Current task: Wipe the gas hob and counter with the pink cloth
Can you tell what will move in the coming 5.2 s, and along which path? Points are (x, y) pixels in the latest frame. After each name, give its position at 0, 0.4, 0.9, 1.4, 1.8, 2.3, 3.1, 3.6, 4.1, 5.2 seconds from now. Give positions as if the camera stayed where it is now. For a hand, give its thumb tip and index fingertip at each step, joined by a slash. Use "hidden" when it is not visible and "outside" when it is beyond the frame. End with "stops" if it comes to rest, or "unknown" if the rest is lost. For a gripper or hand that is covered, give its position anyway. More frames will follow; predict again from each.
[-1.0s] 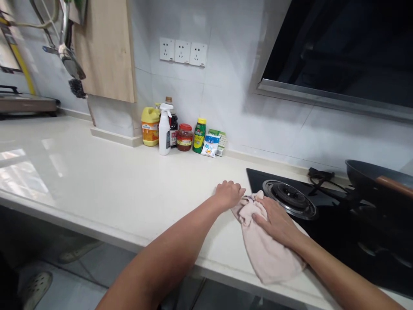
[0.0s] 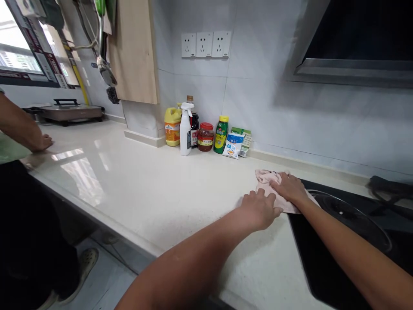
pink cloth: (279, 191) (291, 237) (316, 300) (292, 232) (279, 195) (284, 208) (309, 290) (285, 210) (269, 194) hidden
left hand: (284, 208)/(273, 200) (285, 204)/(274, 192) (288, 212)/(273, 203) (289, 212)/(273, 202) (290, 214)/(275, 205) (292, 216)/(278, 199) (293, 211)/(273, 204) (294, 212)/(277, 199) (293, 207)/(274, 194) (286, 197)/(269, 196)
right hand: (272, 181)/(279, 177) (277, 213)/(280, 198) (292, 263)/(288, 235) (281, 207)/(278, 196) (275, 185)/(276, 176) (274, 192)/(274, 185) (290, 254)/(283, 230) (272, 193)/(273, 183) (262, 190)/(262, 177) unknown

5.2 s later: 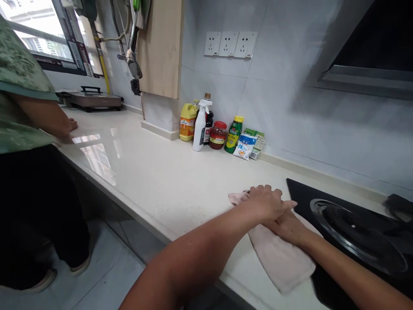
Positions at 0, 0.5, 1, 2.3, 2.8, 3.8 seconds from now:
pink cloth: hidden hidden (273, 240) hidden (302, 257) (303, 245)
left hand: (299, 200)/(280, 198) (300, 203)/(279, 192) (300, 201)/(283, 199) (301, 211)/(284, 206) (304, 213)/(286, 206) (307, 220)/(289, 205)

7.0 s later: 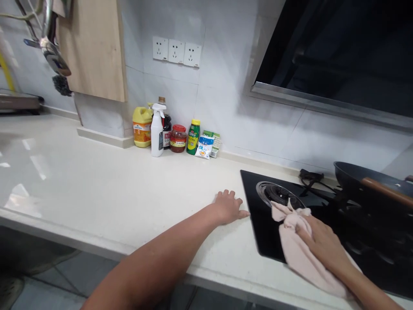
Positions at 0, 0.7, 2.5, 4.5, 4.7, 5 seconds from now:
pink cloth: hidden (262, 263) (313, 237) (269, 180) (265, 180) (264, 188)

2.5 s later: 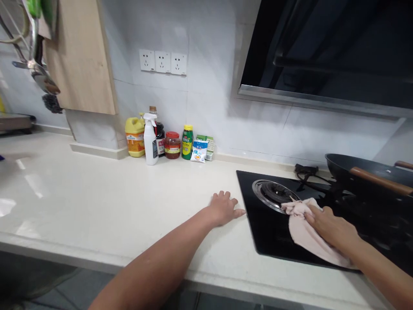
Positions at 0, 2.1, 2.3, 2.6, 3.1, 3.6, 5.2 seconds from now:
pink cloth: (311, 231) (264, 178) (260, 179) (259, 187) (269, 198) (260, 188) hidden
left hand: (246, 210)/(237, 205) (247, 216)/(237, 205) stops
right hand: (307, 211)/(307, 211) (270, 178)/(266, 179) (266, 178)/(261, 179) (257, 187)/(259, 190) (262, 208)/(267, 204) (249, 184)/(252, 185) unknown

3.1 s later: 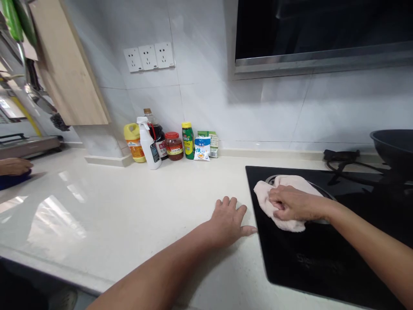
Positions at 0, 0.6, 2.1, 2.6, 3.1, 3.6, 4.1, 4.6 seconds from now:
pink cloth: (284, 201) (273, 186) hidden hidden (309, 201) (257, 218) (265, 239) (269, 223)
left hand: (257, 229)/(244, 211) (256, 230)/(244, 211) (257, 230)/(244, 213) (257, 229)/(245, 213) (257, 230)/(243, 214) (240, 204)/(241, 204) (262, 226)/(259, 205) (273, 236)/(265, 201)
right hand: (276, 214)/(282, 210) (259, 183)/(264, 183) unknown

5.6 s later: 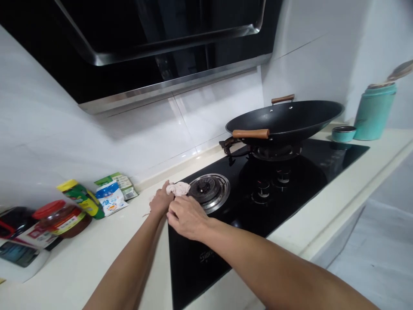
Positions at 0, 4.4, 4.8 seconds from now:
pink cloth: (176, 190) (162, 197) (163, 237)
left hand: (172, 192)/(168, 183) (170, 200)/(170, 194) (167, 246)/(173, 234)
right hand: (169, 213)/(173, 216) (172, 214)/(174, 219) (178, 204)/(178, 209)

